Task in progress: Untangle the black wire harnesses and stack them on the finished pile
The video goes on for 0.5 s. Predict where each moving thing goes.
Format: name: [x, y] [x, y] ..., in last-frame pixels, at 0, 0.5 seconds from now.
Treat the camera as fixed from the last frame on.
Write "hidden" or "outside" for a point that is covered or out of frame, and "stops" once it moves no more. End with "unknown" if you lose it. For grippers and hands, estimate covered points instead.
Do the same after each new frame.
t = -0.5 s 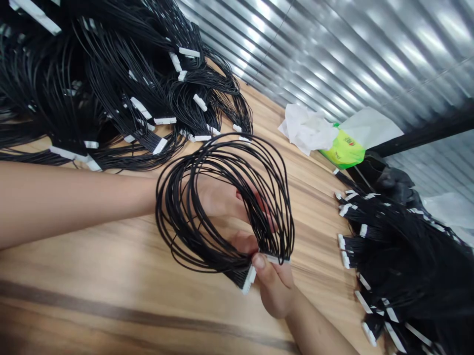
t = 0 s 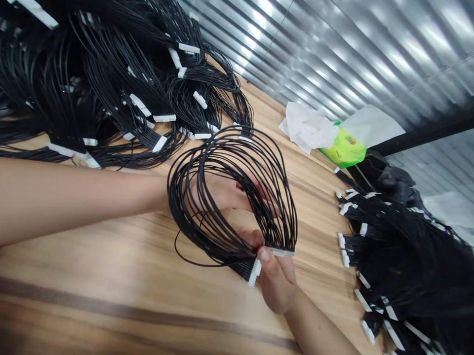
black wire harness with white connectors: [260, 192] [293, 177]

